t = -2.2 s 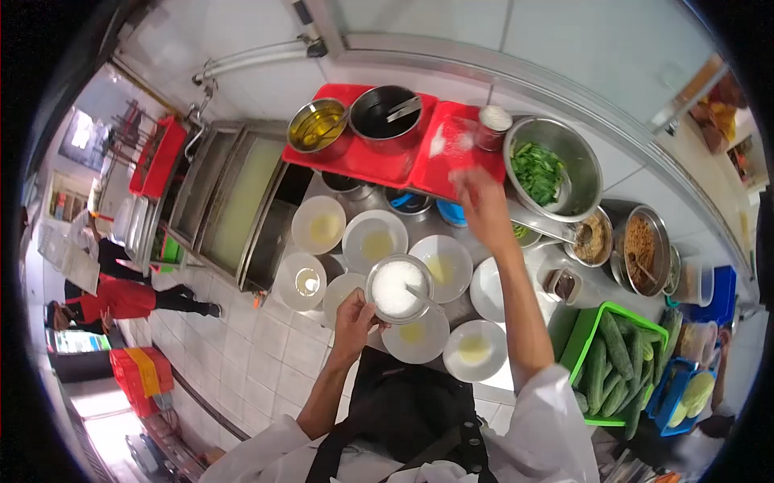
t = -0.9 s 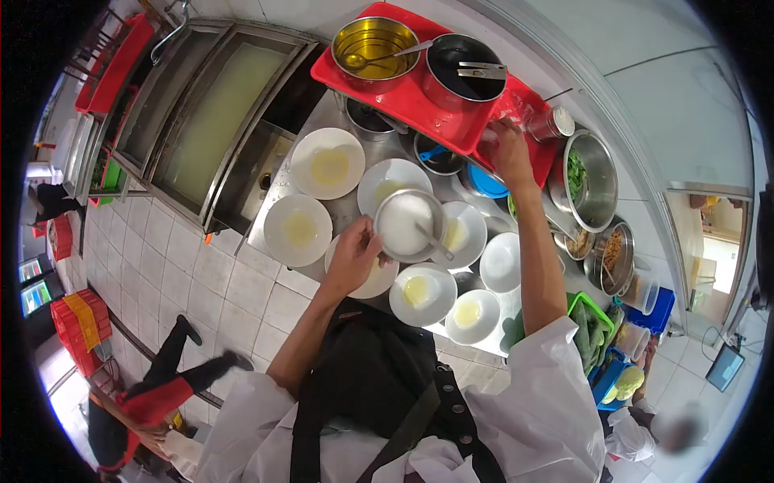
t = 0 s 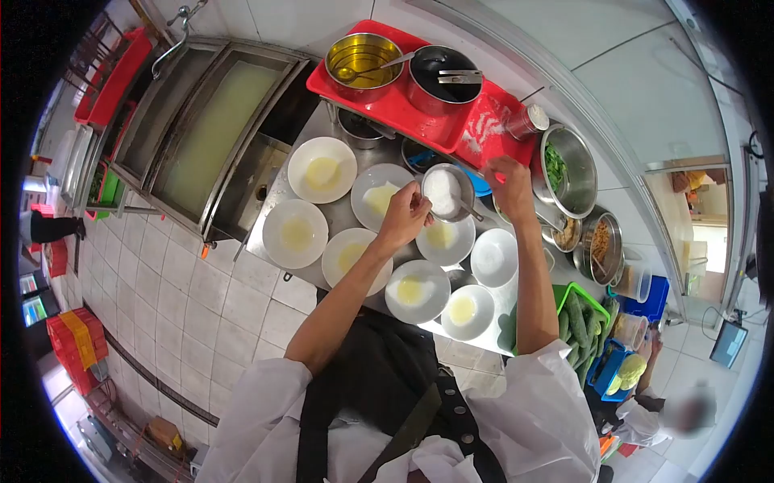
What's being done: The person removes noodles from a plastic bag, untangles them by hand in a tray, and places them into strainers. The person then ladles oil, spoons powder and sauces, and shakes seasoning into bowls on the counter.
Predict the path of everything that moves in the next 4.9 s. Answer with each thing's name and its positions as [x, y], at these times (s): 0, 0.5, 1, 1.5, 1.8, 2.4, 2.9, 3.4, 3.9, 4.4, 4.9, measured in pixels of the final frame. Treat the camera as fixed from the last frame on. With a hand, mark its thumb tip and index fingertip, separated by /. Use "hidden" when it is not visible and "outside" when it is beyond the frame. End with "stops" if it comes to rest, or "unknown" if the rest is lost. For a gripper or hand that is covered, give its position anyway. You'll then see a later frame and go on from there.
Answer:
small steel bowl of white powder: [446, 193] [444, 199] [423, 215] [411, 224] [392, 234] [389, 239] [416, 223] [456, 188] [469, 186] [398, 213] [363, 225]
small metal powder spoon: [466, 206] [464, 215] [442, 231] [432, 238] [411, 245] [408, 253] [439, 241] [463, 223] [489, 204] [424, 229] [388, 235]
seasoning shaker with white lid: [527, 122] [529, 117] [541, 286] [528, 306] stops
small red plastic tray: [496, 130] [496, 130] [496, 130] [496, 130] [499, 134] [506, 193] [516, 182] [531, 153] [530, 150] [502, 163] [503, 143]
left hand: [429, 200]/[422, 204] [422, 206]/[415, 211] [398, 219]/[395, 227] [384, 228]/[379, 236] [365, 240]/[358, 248] [362, 245]/[354, 253] [392, 225]/[384, 232] [437, 188]/[428, 195] [452, 184]/[445, 193] [372, 222]/[368, 226] [337, 237]/[331, 247]
right hand: [486, 168]/[488, 161] [519, 124]/[538, 103] [537, 289]/[560, 270] [536, 232]/[533, 245] [516, 168]/[519, 174] [521, 248]/[531, 244] [528, 242]/[538, 242] [546, 223]/[560, 228] [559, 227]/[558, 220] [515, 212]/[522, 203] [527, 224]/[528, 226]

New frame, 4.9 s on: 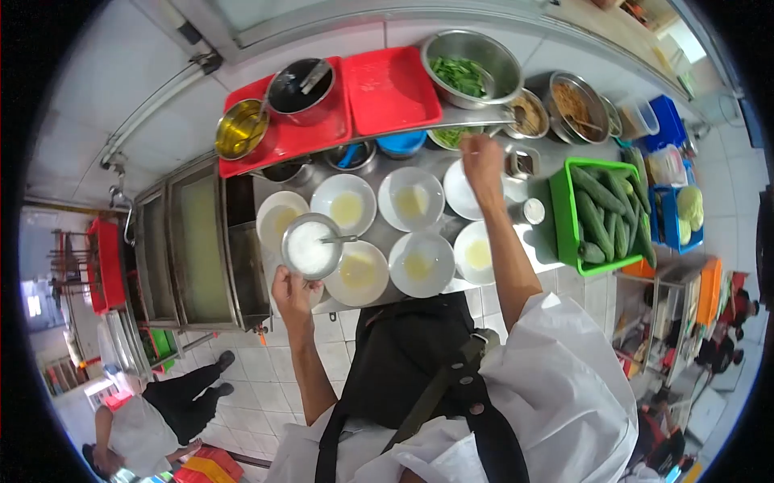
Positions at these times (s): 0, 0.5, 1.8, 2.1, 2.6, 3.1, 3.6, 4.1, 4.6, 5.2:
small steel bowl of white powder: [312, 246] [329, 243] [303, 288] [311, 269] [316, 253] [295, 253] [257, 244] [248, 245] [245, 245] [265, 235]
small metal powder spoon: [337, 239] [355, 238] [329, 279] [337, 262] [341, 248] [313, 248] [268, 229] [272, 220] [261, 219] [303, 199]
seasoning shaker with white lid: [528, 211] [528, 211] hidden [524, 213] [452, 129] [378, 95] [388, 96] stops
small square plastic seasoning container: [521, 163] [521, 162] [363, 68] stops
left hand: [298, 268]/[300, 278] [312, 264]/[313, 272] [294, 312]/[298, 318] [297, 290]/[299, 301] [299, 275]/[299, 284] [287, 272]/[287, 281] [257, 263]/[255, 271] [246, 258]/[246, 267] [244, 259]/[245, 267] [262, 248]/[261, 258]
right hand: [465, 140]/[469, 141] [507, 162]/[539, 155] [364, 60]/[359, 39] [518, 195]/[524, 173] [455, 135]/[449, 109] [326, 144]/[321, 133] [271, 224]/[278, 228] [280, 205]/[281, 213] [267, 208]/[269, 210] [306, 190]/[306, 193]

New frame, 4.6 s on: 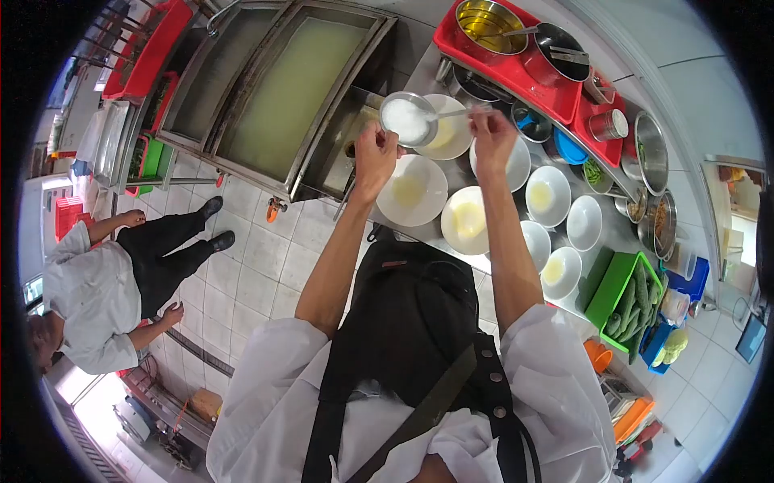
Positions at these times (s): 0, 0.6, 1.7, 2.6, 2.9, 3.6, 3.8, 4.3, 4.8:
small steel bowl of white powder: [409, 120] [448, 130] [533, 180] [533, 213] [517, 231] [406, 167] [391, 146] [578, 137] [642, 175]
small metal powder spoon: [456, 114] [525, 139] [583, 199] [570, 244] [534, 234] [444, 198] [441, 174] [603, 146] [659, 184]
left hand: [392, 132]/[388, 140] [431, 138]/[424, 147] [513, 182]/[507, 186] [515, 212]/[506, 214] [498, 227]/[490, 230] [388, 175]/[378, 181] [369, 155]/[359, 162] [552, 130]/[545, 134] [613, 130]/[608, 115]
right hand: [476, 111]/[472, 113] [534, 135]/[529, 136] [596, 204]/[590, 203] [579, 250]/[575, 250] [542, 235]/[535, 237] [469, 193]/[469, 191] [470, 171]/[467, 168] [594, 159]/[596, 151] [651, 194]/[651, 192]

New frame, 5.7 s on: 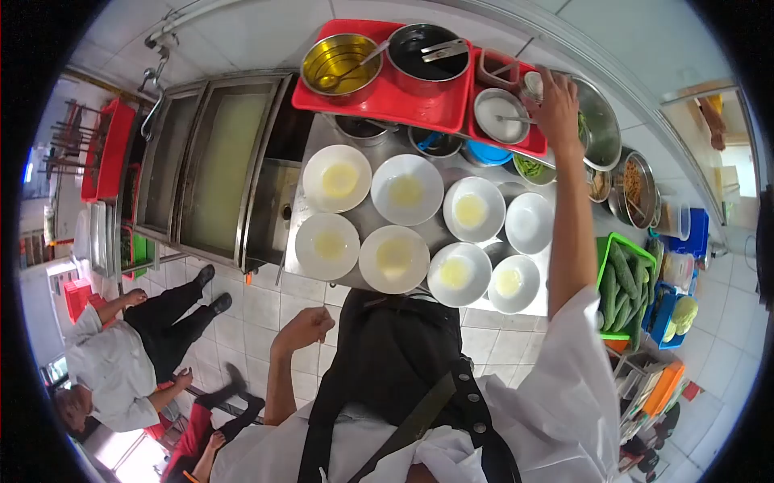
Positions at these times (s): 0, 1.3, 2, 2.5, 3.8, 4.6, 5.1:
seasoning shaker with white lid: [533, 87] [412, 178] [514, 268] [434, 259] [545, 71] [535, 74] [535, 74]
steel pot of dark sauce: [428, 58] [428, 58] [428, 58] [428, 58] [428, 58] [436, 55] [409, 116]
long metal sauce spoon: [443, 45] [443, 45] [443, 45] [443, 45] [443, 45] [447, 51] [447, 100]
left hand: [329, 324]/[327, 330] [311, 370]/[314, 371] [298, 347]/[299, 348] [287, 326]/[290, 328] [441, 120]/[435, 119] [421, 64]/[417, 83] [378, 126]/[364, 155]
right hand: [537, 87]/[549, 73] [391, 186]/[421, 162] [479, 264]/[507, 258] [409, 267]/[430, 253] [535, 70]/[567, 55] [460, 47]/[460, 41] [469, 86]/[476, 87]

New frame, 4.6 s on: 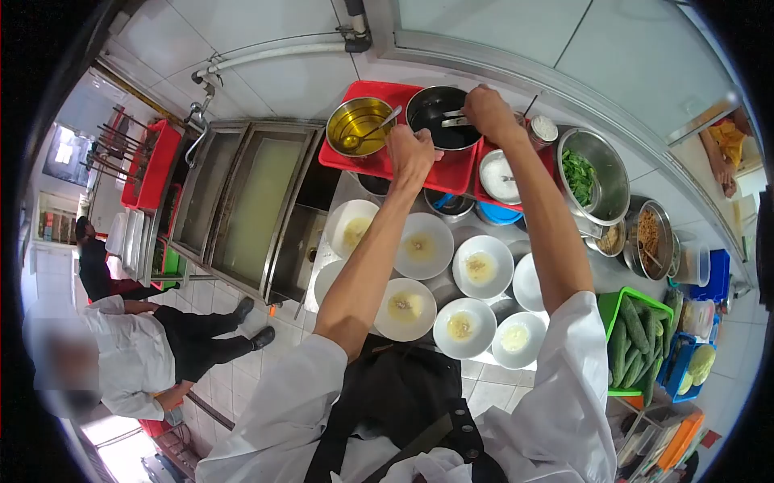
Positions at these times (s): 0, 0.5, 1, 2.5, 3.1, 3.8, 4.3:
steel pot of dark sauce: [443, 120] [404, 184] [330, 260] [348, 265] [350, 263] [413, 280] [419, 277]
long metal sauce spoon: [456, 114] [432, 172] [351, 246] [369, 254] [414, 259] [442, 278] [485, 284]
left hand: [428, 129]/[424, 148] [379, 192]/[366, 216] [313, 272]/[308, 288] [329, 277]/[326, 287] [330, 274]/[323, 288] [390, 286]/[383, 294] [395, 281]/[382, 293]
right hand: [467, 109]/[469, 103] [465, 152]/[473, 152] [390, 228]/[396, 231] [406, 244]/[410, 246] [443, 264]/[443, 261] [475, 278]/[477, 276] [506, 293]/[507, 289]

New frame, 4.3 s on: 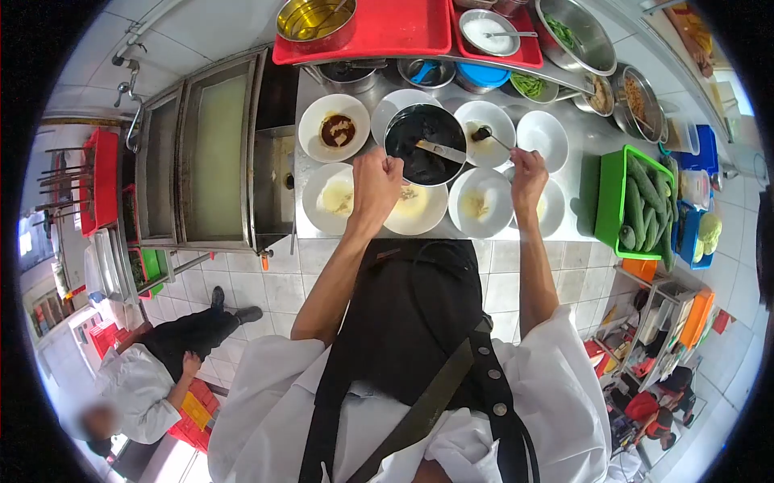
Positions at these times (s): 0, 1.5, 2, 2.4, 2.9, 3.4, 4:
steel pot of dark sauce: [424, 145] [430, 208] [401, 203] [404, 205] [406, 202] [345, 215] [325, 226]
long metal sauce spoon: [498, 141] [473, 204] [495, 213] [514, 227] [440, 198] [437, 190] [360, 225]
left hand: [398, 158]/[386, 176] [402, 211]/[388, 222] [369, 211]/[356, 224] [368, 211]/[354, 223] [373, 207]/[363, 222] [317, 231]/[309, 244] [302, 244]/[295, 258]
right hand: [518, 152]/[517, 149] [514, 201]/[506, 213] [514, 224]/[513, 226] [521, 254]/[527, 249] [465, 194]/[460, 202] [484, 186]/[475, 194] [391, 237]/[390, 229]

